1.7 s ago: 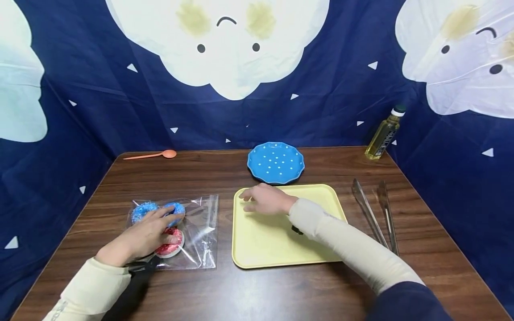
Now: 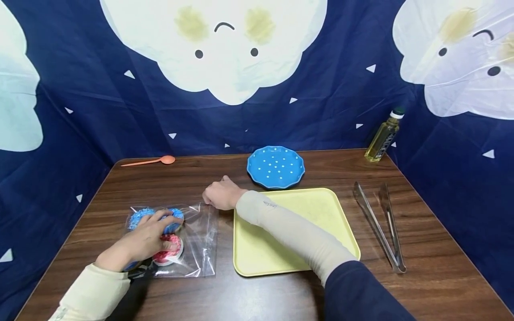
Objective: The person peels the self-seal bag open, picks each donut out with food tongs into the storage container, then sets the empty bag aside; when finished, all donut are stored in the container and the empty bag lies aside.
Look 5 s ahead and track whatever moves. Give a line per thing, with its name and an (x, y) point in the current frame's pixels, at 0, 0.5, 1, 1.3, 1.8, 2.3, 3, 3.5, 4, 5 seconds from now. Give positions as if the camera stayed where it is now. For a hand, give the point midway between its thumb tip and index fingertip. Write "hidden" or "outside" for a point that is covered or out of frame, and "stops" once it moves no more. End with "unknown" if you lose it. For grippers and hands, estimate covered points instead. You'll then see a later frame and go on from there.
right hand: (204, 204) (206, 203) (216, 204) (208, 205) (205, 211) (215, 209) (203, 224) (215, 224) (200, 241) (202, 256)

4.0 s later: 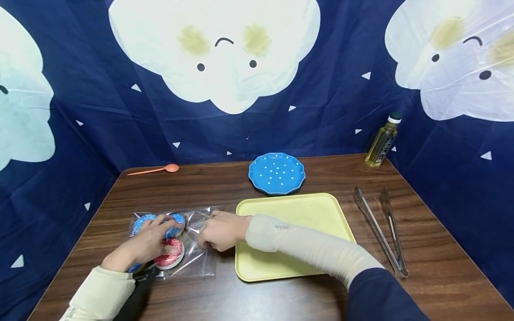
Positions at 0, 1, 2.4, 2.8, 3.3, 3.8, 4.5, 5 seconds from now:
right hand: (203, 246) (205, 260) (219, 273) (247, 255) (296, 229) (334, 210) (377, 214) (387, 243)

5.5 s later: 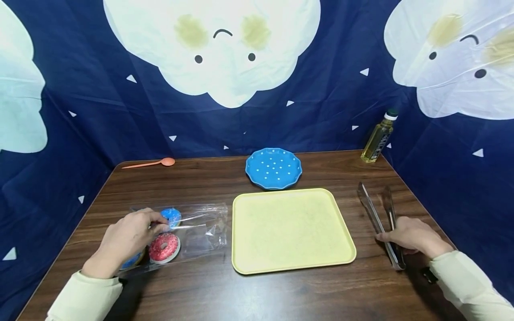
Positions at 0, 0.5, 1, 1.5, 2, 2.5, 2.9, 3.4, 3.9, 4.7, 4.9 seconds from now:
metal food tongs: (384, 225) (376, 211) (340, 192) (307, 196) (278, 210) (256, 217) (239, 221) (236, 222) (215, 227) (234, 225) (228, 226)
red sprinkled donut: (165, 247) (165, 247) (165, 247) (165, 247) (165, 247) (165, 247) (165, 247) (165, 247) (165, 247) (187, 238) (187, 239)
right hand: (382, 241) (378, 221) (348, 200) (317, 207) (289, 213) (266, 220) (248, 224) (248, 227) (229, 230) (247, 228) (241, 230)

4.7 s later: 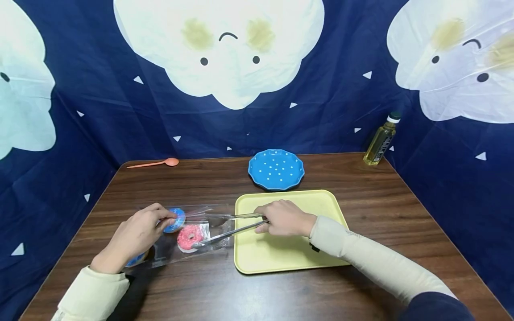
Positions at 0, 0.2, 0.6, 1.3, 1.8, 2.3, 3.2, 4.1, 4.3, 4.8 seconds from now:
metal food tongs: (237, 224) (231, 225) (232, 224) (262, 217) (284, 211) (295, 209) (305, 207) (296, 201) (287, 203) (267, 215)
red sprinkled donut: (190, 237) (190, 238) (196, 235) (228, 220) (250, 211) (261, 207) (271, 204) stops
right hand: (249, 228) (244, 230) (245, 229) (279, 226) (295, 219) (305, 216) (314, 212) (306, 207) (298, 209) (282, 222)

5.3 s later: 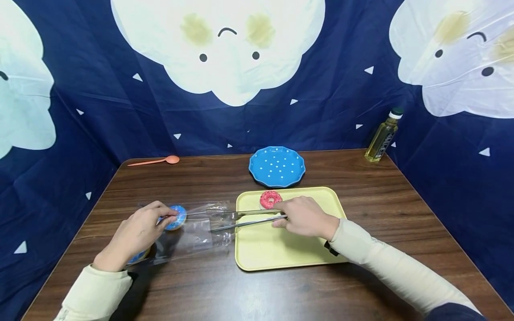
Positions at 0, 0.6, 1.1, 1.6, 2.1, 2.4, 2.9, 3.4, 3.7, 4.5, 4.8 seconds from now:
metal food tongs: (253, 218) (231, 220) (215, 216) (210, 214) (211, 215) (208, 214) (229, 217) (229, 216) (242, 215) (277, 210) (293, 206)
blue sprinkled donut: (175, 217) (175, 217) (175, 217) (175, 217) (175, 218) (176, 218) (193, 221) (200, 219) (209, 217) (242, 206) (257, 200)
right hand: (265, 219) (245, 223) (231, 220) (224, 217) (227, 218) (224, 217) (242, 222) (244, 222) (255, 220) (289, 220) (305, 219)

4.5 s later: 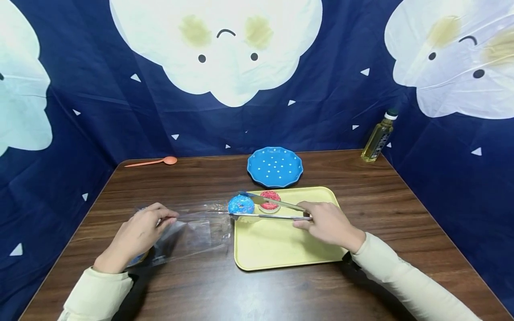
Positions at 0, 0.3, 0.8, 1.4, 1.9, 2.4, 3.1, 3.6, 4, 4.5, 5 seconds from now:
metal food tongs: (276, 210) (292, 206) (314, 204) (329, 208) (334, 208) (338, 209) (322, 201) (300, 203) (277, 211) (252, 217) (236, 223)
blue sprinkled donut: (241, 206) (256, 200) (279, 195) (297, 198) (303, 197) stops
right hand: (288, 219) (304, 219) (325, 215) (338, 220) (346, 221) (348, 223) (331, 212) (311, 215) (289, 219) (263, 222) (248, 227)

